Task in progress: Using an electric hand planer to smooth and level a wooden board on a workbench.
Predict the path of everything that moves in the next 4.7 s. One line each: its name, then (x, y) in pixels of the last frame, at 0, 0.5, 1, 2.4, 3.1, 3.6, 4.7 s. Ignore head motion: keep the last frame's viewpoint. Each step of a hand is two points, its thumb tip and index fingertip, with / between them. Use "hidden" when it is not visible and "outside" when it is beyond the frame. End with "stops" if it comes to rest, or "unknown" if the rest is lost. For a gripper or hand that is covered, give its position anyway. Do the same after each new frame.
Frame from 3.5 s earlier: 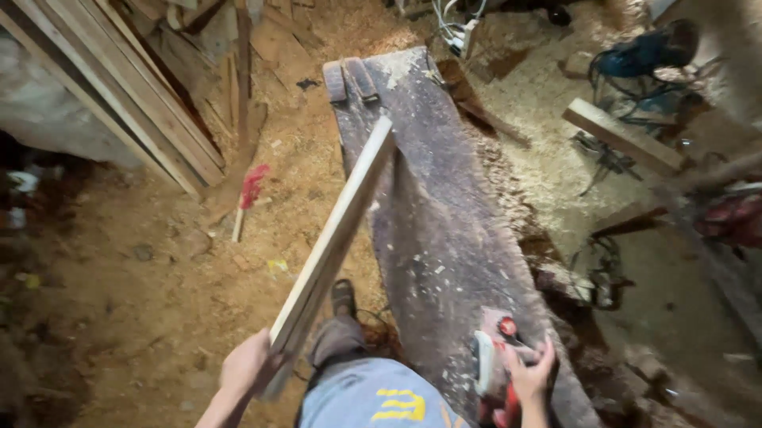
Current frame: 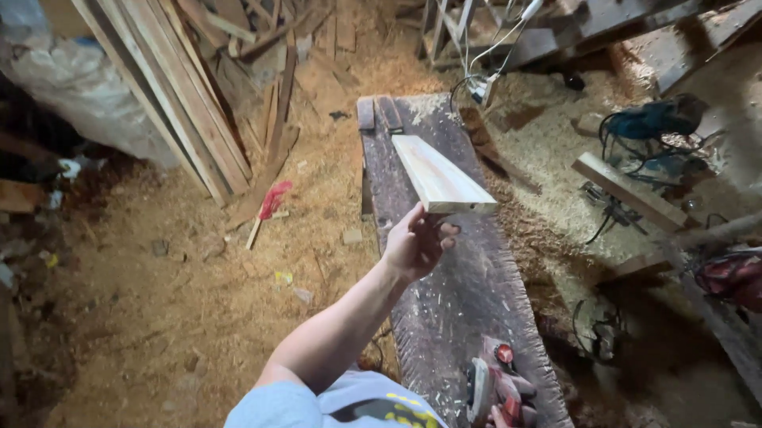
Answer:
pale wooden board: (433, 170) (436, 176) (416, 245) (406, 237) stops
red electric hand planer: hidden hidden (501, 400) (420, 368) (411, 238) (422, 301) (410, 188)
left hand: (421, 204)/(443, 202) (417, 200)/(446, 209) (411, 334)/(411, 331) (321, 352)/(317, 351) (307, 329)/(305, 330) (306, 338)/(304, 338) (297, 328)/(295, 332)

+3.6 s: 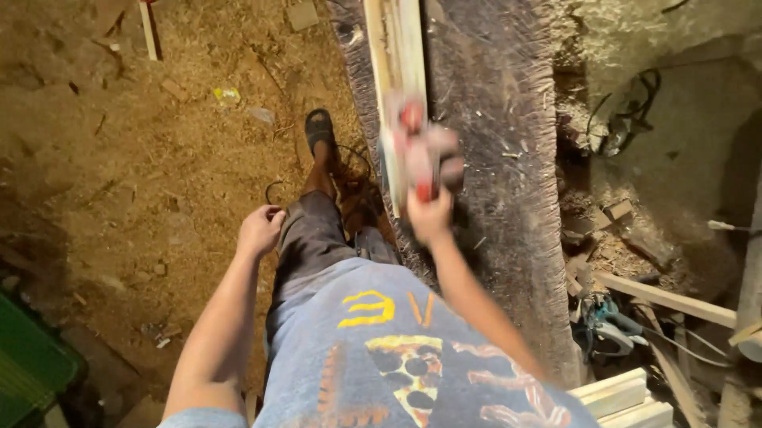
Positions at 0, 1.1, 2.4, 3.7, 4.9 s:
red electric hand planer: (419, 157) outside (425, 108) (429, 209) (424, 201)
left hand: (282, 212)/(279, 207) (267, 208)/(266, 206) (299, 193)/(295, 192) (288, 224)/(283, 220) (283, 216)/(279, 212)
right hand: (410, 191)/(423, 189) outside (425, 150)/(432, 148) (418, 244)/(427, 246) (417, 240)/(425, 238)

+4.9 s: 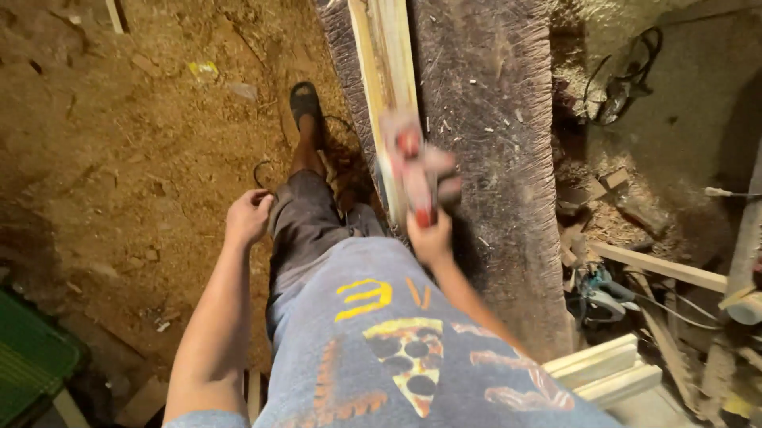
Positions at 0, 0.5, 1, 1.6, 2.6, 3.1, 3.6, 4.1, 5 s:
red electric hand planer: (417, 176) (402, 150) outside (433, 196) outside (419, 86) (422, 171) outside (412, 211)
left hand: (271, 196)/(266, 192) (270, 208)/(264, 203) (245, 191)/(246, 192) (277, 192)/(271, 188) (257, 177)/(255, 179) (265, 191)/(259, 187) (274, 205)/(269, 200) (265, 183)/(261, 183) (269, 196)/(263, 192)
right hand: (411, 216)/(419, 214) (398, 190)/(406, 190) outside (431, 234)/(440, 231) outside (412, 133)/(420, 127) (416, 207)/(426, 204) outside (409, 247)/(417, 240)

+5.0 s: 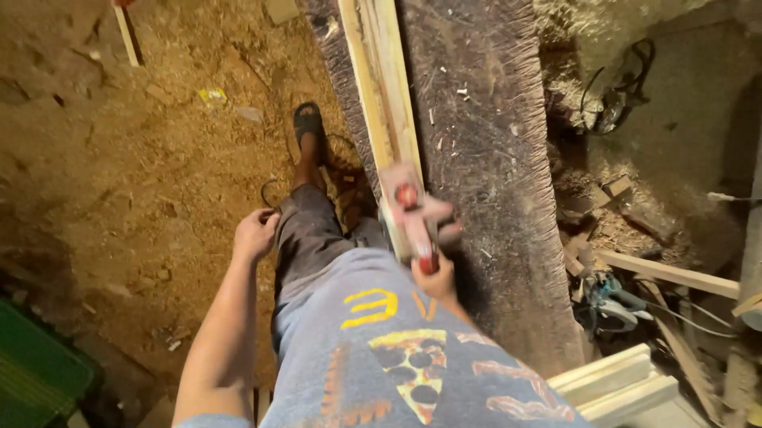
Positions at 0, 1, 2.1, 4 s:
pale wooden board: (375, 50) (375, 50) (375, 50) outside
red electric hand planer: (417, 226) outside (416, 134) hidden
left hand: (279, 215)/(273, 211) (253, 204)/(253, 205) (281, 207)/(277, 203) (406, 196)/(388, 147)
right hand: (415, 262)/(423, 254) outside (411, 172)/(421, 168) unknown

